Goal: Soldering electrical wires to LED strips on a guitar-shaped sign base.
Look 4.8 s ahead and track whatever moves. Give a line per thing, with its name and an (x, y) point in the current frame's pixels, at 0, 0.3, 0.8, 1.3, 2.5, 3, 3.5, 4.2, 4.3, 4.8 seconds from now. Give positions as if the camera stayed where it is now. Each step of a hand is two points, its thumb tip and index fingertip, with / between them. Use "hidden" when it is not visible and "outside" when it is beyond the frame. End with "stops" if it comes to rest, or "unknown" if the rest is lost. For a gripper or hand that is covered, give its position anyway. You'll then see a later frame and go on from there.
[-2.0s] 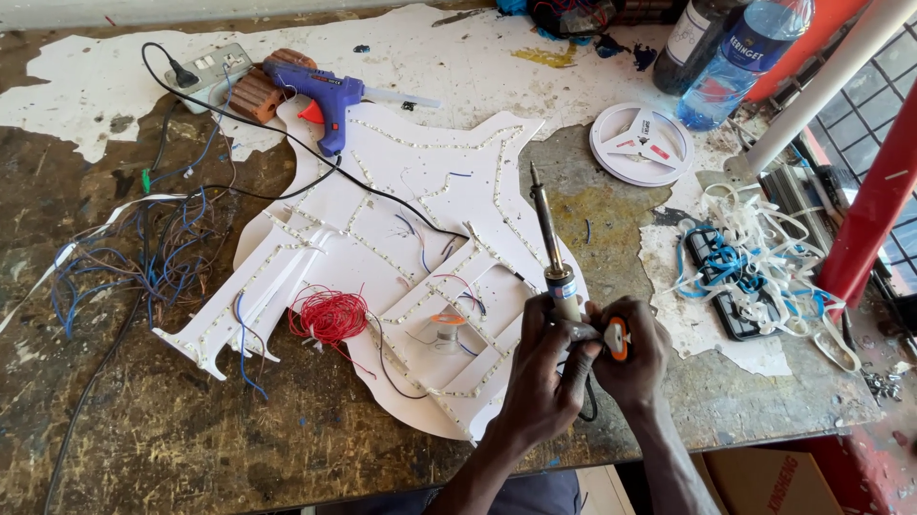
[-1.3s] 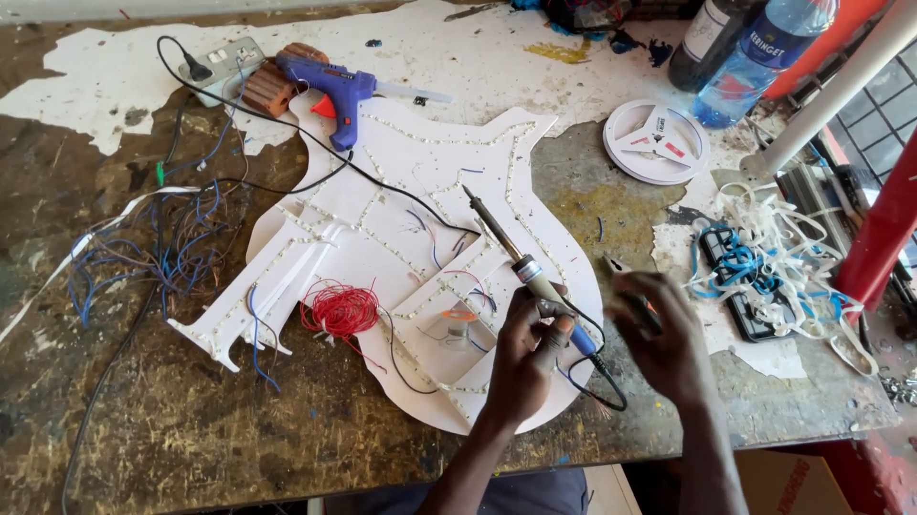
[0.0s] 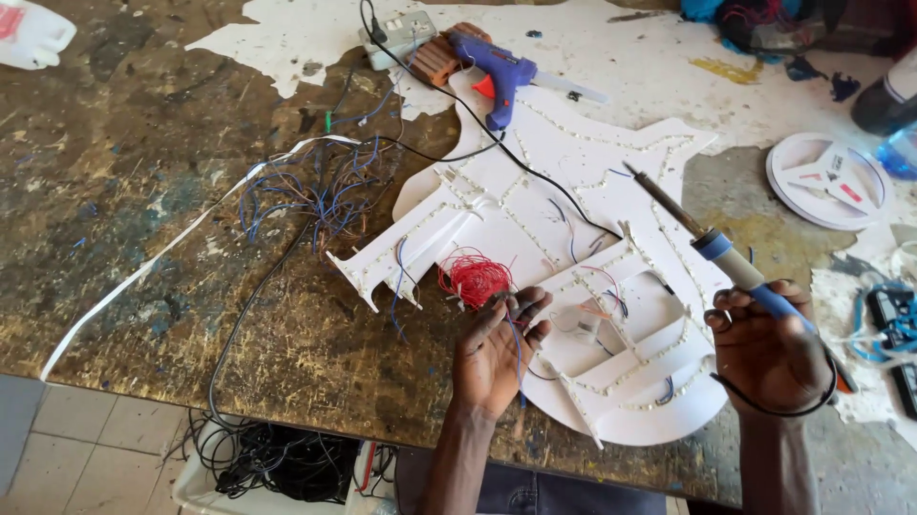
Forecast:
blue-handled soldering iron: (719, 252) (684, 204) (633, 223) (629, 223) (663, 217) (648, 222) (641, 225) (661, 211) (674, 204) (700, 252)
coil of red wire: (477, 279) (477, 279) (477, 279) (477, 279) (507, 273) (457, 262) (455, 272) stops
white letter frame with LED strips: (616, 336) (616, 336) (616, 336) (604, 331) (613, 335) (599, 333) (607, 333) (612, 318) (609, 322) (612, 328)
short blue wire: (517, 343) (530, 324) (534, 347) (530, 356) hidden hidden (570, 283) hidden hidden hidden
left hand: (504, 307)/(515, 302) (511, 300)/(515, 296) (540, 282)/(545, 280) (535, 295)/(542, 294) (520, 302)/(490, 246) (477, 285)/(453, 234) (577, 290)/(580, 282) (570, 282)/(575, 277) (570, 279)/(574, 275) (561, 288)/(572, 280)
right hand: (781, 322)/(776, 292) (719, 247)/(724, 230) (623, 274)/(610, 270) (622, 286)/(605, 269) (631, 283)/(637, 270) (626, 285)/(626, 269) (627, 288)/(616, 261) (634, 271)/(634, 236) (646, 270)/(651, 223) (746, 262)/(728, 248)

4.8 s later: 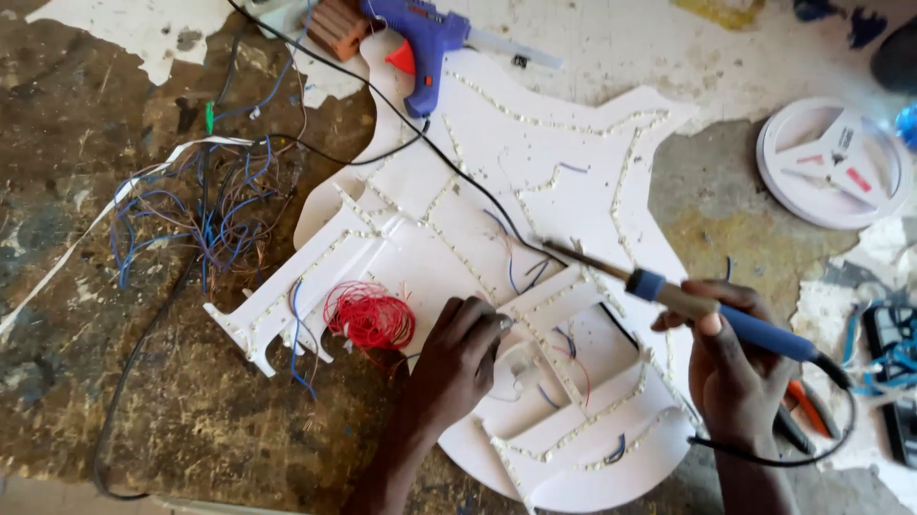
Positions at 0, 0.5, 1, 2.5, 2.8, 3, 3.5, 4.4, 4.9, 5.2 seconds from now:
blue-handled soldering iron: (659, 290) (660, 283) (650, 300) (632, 330) (633, 332) (632, 335) (632, 335) (634, 335) (654, 324) (655, 322)
orange-topped solder spool: (516, 378) (522, 402) (521, 388) stops
left hand: (493, 333)/(505, 324) (495, 402)/(520, 385) (481, 343)/(503, 326) (471, 327)/(499, 317) stops
right hand: (712, 314)/(694, 282) (714, 306)/(694, 270) (683, 318)/(680, 299) (676, 329)/(659, 320) (675, 334)/(661, 320) (676, 335)/(661, 321) (675, 337)/(659, 324) (679, 336)/(663, 326) (706, 323)/(690, 313) (704, 320)/(690, 310)

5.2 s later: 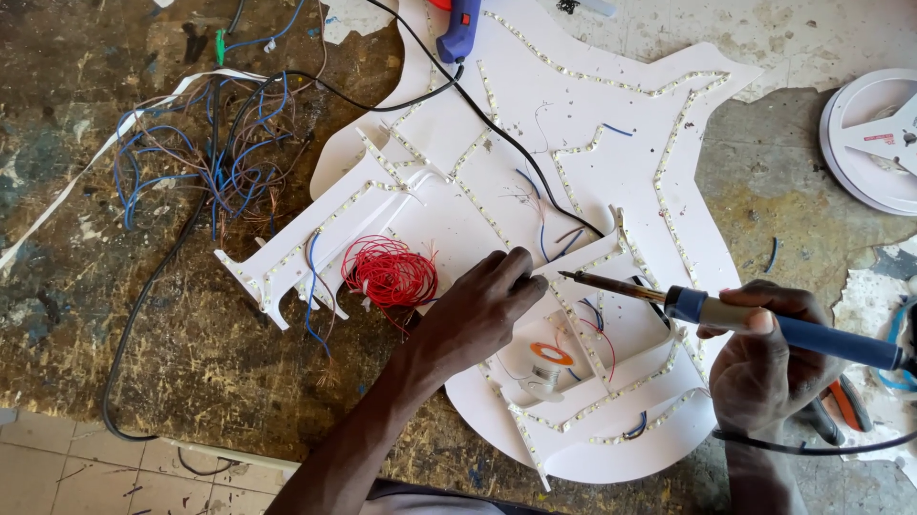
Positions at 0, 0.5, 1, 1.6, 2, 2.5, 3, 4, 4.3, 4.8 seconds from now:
blue-handled soldering iron: (701, 309) (715, 307) (729, 305) (748, 279) (760, 275) (761, 275) (768, 270) (663, 270) (689, 259) (679, 259)
short blue wire: hidden hidden hidden (516, 300) (529, 299) (530, 313) (533, 313) (454, 307) hidden hidden
left hand: (491, 299)/(532, 291) (495, 297)/(530, 292) (495, 298)/(527, 299) (502, 296)/(510, 253) (519, 272)/(519, 276) (554, 318)/(553, 303) (561, 325)/(558, 312) (568, 316)/(598, 278) (543, 306)/(560, 282) (519, 289)/(536, 273)
right hand: (762, 311)/(741, 299) (782, 311)/(754, 305) (802, 311)/(769, 303) (811, 272)/(775, 274) (834, 277)/(787, 278) (841, 274)/(788, 272) (848, 275)/(798, 269) (594, 320)/(608, 311) (610, 313)/(637, 300) (614, 326)/(646, 311)

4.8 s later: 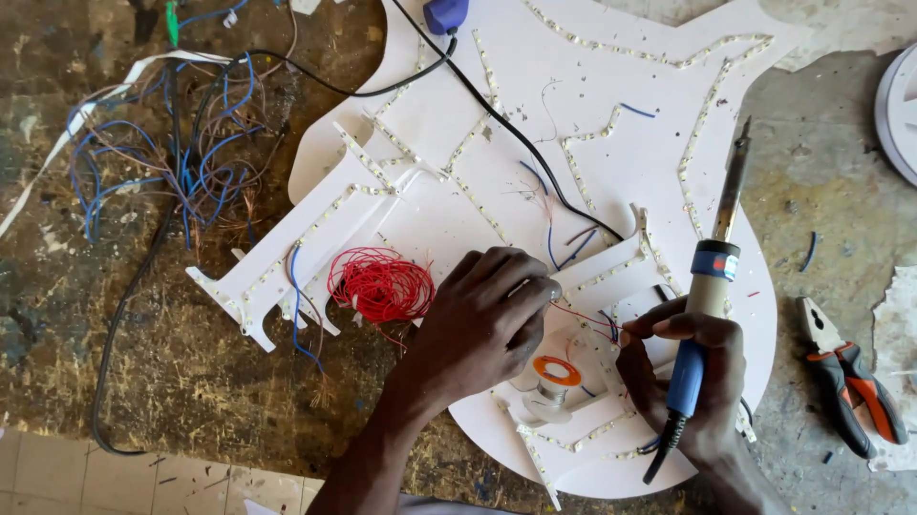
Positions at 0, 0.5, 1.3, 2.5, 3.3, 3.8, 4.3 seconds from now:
blue-handled soldering iron: (712, 272) (681, 283) (672, 280) (661, 284) (660, 285) (651, 288) (653, 289)
short blue wire: hidden hidden (434, 319) (445, 316) (441, 319) (506, 306) (526, 302)
left hand: (529, 307)/(547, 291) (552, 300)/(554, 297) (567, 333)/(563, 326) (567, 328)/(567, 314) (567, 325)/(581, 301) (548, 312)/(559, 286) (534, 318)/(560, 285)
right hand: (633, 341)/(671, 331) (615, 354)/(638, 338) (609, 346)/(629, 331) (611, 347)/(618, 339) (601, 335)/(611, 336) stops

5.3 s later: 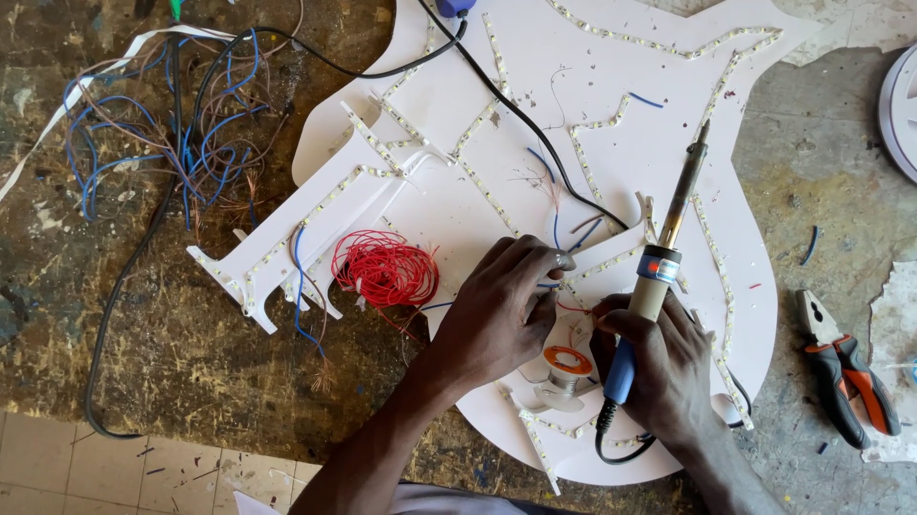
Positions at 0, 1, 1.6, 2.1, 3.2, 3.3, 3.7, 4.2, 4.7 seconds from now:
blue-handled soldering iron: (656, 275) (677, 276) (715, 264) (615, 254) (607, 268) stops
orange and black pliers: (840, 363) (840, 363) (840, 363) (840, 363) (840, 363) (836, 361) (909, 397) (671, 334) (643, 324)
short blue wire: (441, 305) (457, 292) (461, 295) (443, 308) (460, 306) (460, 308) (462, 304) (463, 300) (462, 296)
left hand: (540, 304)/(566, 276) (578, 325)/(583, 302) (577, 321)/(577, 310) (577, 314)/(580, 313) (591, 309)/(592, 296) (591, 309)/(592, 297) (588, 307)/(591, 293) (592, 303)/(591, 297) (595, 300)/(594, 291)
right hand: (606, 322)/(609, 325) (608, 324)/(632, 318) (646, 321)/(637, 313) (619, 319)/(578, 311) (780, 360)/(819, 314) (799, 380)/(871, 323) outside/(905, 331) (675, 355)/(669, 283) (652, 347)/(652, 274)

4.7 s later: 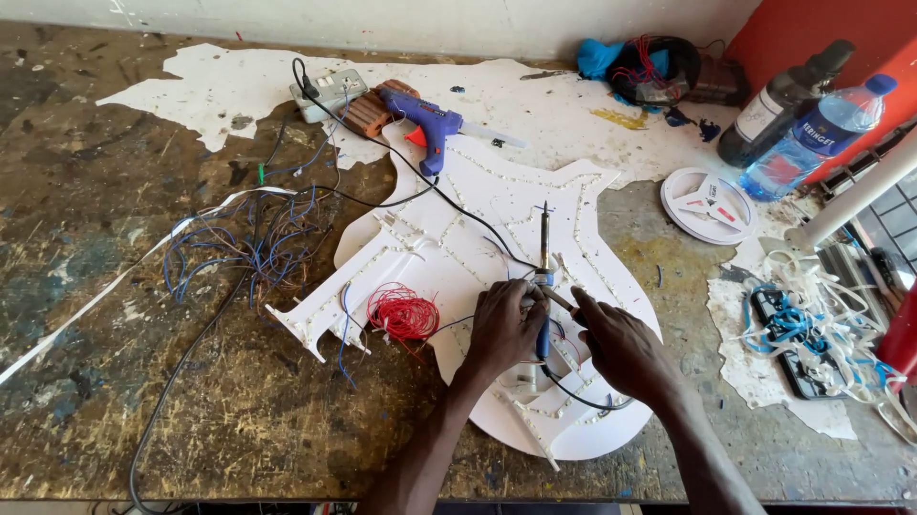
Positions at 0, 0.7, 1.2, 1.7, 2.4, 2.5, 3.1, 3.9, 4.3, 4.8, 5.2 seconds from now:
blue-handled soldering iron: (545, 282) (544, 280) (544, 278) (544, 279) (545, 280) (545, 279) (542, 279) (543, 277) (614, 268) (572, 267) (564, 273)
orange and black pliers: (572, 310) (561, 302) (559, 305) (563, 305) (555, 303) (555, 302) (603, 281) (677, 312) stops
right hand: (584, 335)/(570, 287) (576, 331)/(572, 285) (576, 338)/(573, 281) (574, 334)/(573, 281) (563, 338)/(560, 294) (559, 334)/(557, 293) (596, 298)/(606, 272) (541, 331)/(568, 263) (582, 312)/(585, 277) (551, 310)/(556, 290) (554, 309)/(559, 292)

